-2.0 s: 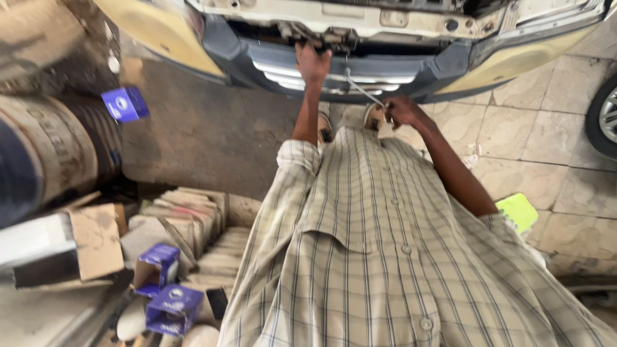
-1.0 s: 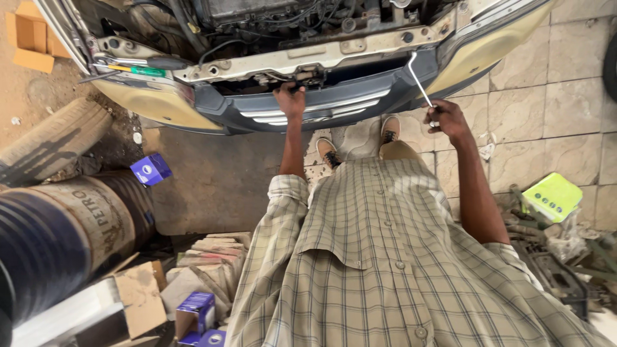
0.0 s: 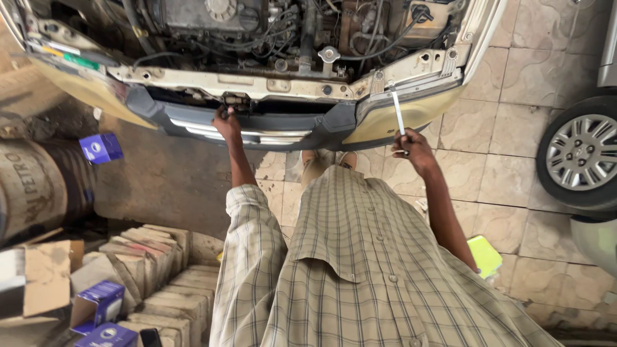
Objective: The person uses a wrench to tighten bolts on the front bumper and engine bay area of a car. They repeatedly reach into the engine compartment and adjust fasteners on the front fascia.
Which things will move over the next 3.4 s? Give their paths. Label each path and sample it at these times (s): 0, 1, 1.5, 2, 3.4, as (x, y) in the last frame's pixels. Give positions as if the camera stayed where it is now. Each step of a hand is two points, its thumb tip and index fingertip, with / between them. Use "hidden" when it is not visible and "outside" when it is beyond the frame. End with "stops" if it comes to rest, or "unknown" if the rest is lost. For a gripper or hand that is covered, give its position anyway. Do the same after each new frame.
silver offset ring wrench: (399, 118) (302, 98) (252, 96) (237, 95) (254, 90)
left hand: (230, 98)/(219, 97) (222, 99)/(212, 97) (238, 97)/(240, 91) (241, 99)/(245, 89) (212, 115)/(192, 106)
right hand: (402, 139)/(397, 140) (307, 122)/(305, 123) (251, 118)/(252, 117) (244, 110)/(246, 117) (256, 99)/(256, 115)

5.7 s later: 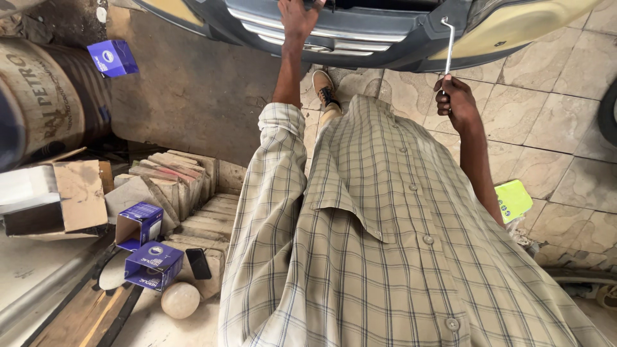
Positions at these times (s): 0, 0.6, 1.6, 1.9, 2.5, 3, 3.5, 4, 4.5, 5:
silver offset ring wrench: (449, 56) (438, 38) (396, 54) (356, 62) (289, 102) (248, 148) (249, 139) (271, 78) (304, 33) (323, 9)
left hand: outside outside (283, 152)/(254, 145) (291, 198)/(266, 197) (238, 140)/(232, 131) (226, 126)/(245, 120) (218, 115)/(239, 116) (231, 42)/(258, 50) (265, 0)/(291, 2) outside
right hand: (446, 75)/(439, 92) (435, 56)/(429, 73) (398, 66)/(396, 79) (362, 80)/(364, 91) (293, 113)/(289, 126) (260, 163)/(260, 161) (267, 147)/(272, 142) (308, 91)/(304, 95) (339, 55)/(339, 63) (352, 37)/(354, 37)

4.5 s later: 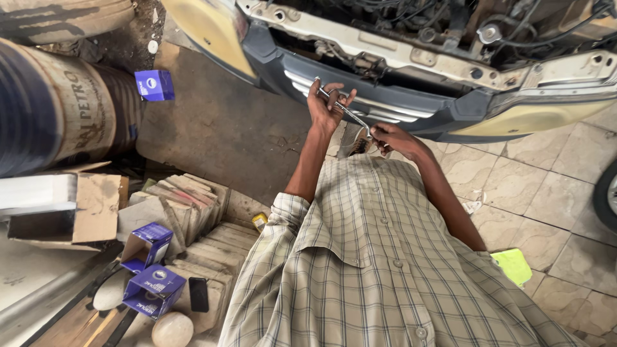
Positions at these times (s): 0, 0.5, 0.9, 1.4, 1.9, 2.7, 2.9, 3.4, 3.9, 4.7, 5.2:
silver offset ring wrench: (344, 109) (362, 93) (375, 51) outside outside outside outside outside outside outside outside
left hand: (316, 81)/(338, 87) (326, 66)/(349, 69) (347, 17)/(370, 20) outside (378, 8)/(371, 3) (383, 5)/outside (382, 6)/outside (383, 7)/outside (382, 11)/(369, 1) (380, 15)/(366, 4) (380, 13)/(368, 6)
right hand: (371, 130)/(369, 135) (384, 118)/(385, 117) (399, 75)/(397, 76) (410, 20)/(405, 29) outside/(428, 15) outside outside outside/(435, 3) outside/(432, 8) outside/(438, 2) outside/(442, 1)

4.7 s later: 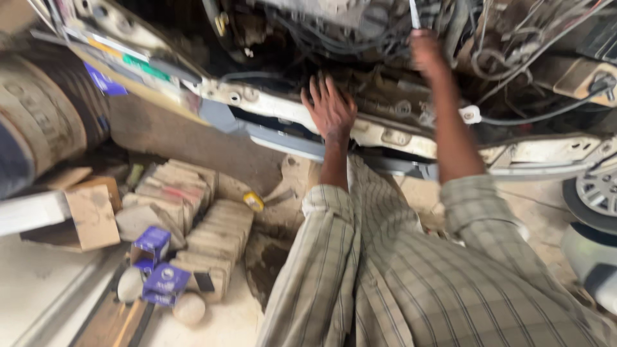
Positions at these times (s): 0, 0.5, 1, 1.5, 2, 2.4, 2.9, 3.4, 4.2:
silver offset ring wrench: (415, 17) (423, 14) (412, 21) (419, 16) (415, 19) (420, 49) (427, 186) (525, 257) (585, 282)
left hand: (343, 93)/(326, 77) (342, 93)/(328, 80) (342, 94)/(326, 79) (342, 94)/(327, 78) (339, 92)/(323, 77) (342, 90)/(324, 75) (345, 87)/(322, 68) (324, 241)/(307, 226) (439, 240)/(435, 230)
right hand: (418, 30)/(416, 39) (423, 22)/(421, 39) (410, 25)/(412, 30) (416, 22)/(416, 31) (414, 24)/(410, 45) (419, 67)/(413, 84) (425, 210)/(421, 218) (505, 266)/(495, 272) (568, 288)/(556, 294)

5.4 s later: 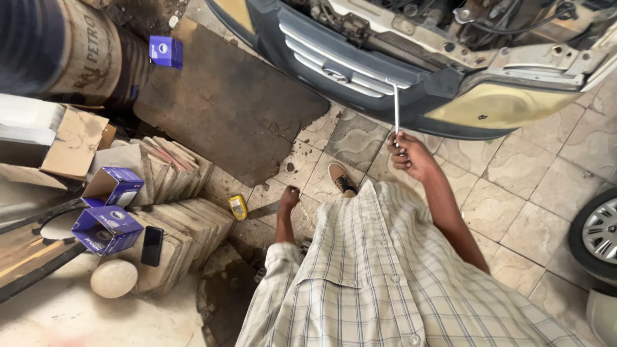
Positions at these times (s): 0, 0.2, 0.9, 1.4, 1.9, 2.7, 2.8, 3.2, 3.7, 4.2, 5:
silver offset ring wrench: (396, 112) (390, 94) (306, 47) (250, 56) (211, 19) (179, 14) (178, 14) (170, 17) (141, 19) outside outside
left hand: (305, 178)/(303, 178) (294, 162)/(293, 164) (281, 52)/(286, 53) (228, 44)/(231, 46) outside/(192, 1) outside outside outside outside outside outside
right hand: (399, 133)/(394, 142) (391, 115)/(385, 126) (318, 65)/(316, 77) (265, 66)/(269, 75) (220, 27)/(221, 38) (183, 11)/(188, 20) (182, 12)/(185, 22) (184, 19)/(187, 27) (162, 27)/(163, 35) outside outside

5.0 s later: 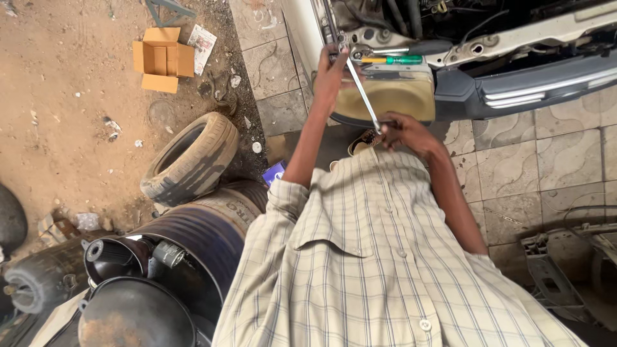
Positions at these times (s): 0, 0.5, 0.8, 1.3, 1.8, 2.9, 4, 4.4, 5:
silver offset ring wrench: (362, 92) (343, 42) (344, 38) (314, 42) (308, 65) (311, 58) outside outside outside
left hand: (345, 49)/(342, 45) outside outside outside (301, 23)/(303, 18) (298, 22)/(295, 15) outside outside outside
right hand: (384, 128)/(377, 120) (366, 81)/(360, 73) (364, 80)/(358, 68) (329, 89)/(329, 68) (319, 110)/(319, 93) (324, 87)/(323, 78) outside outside outside

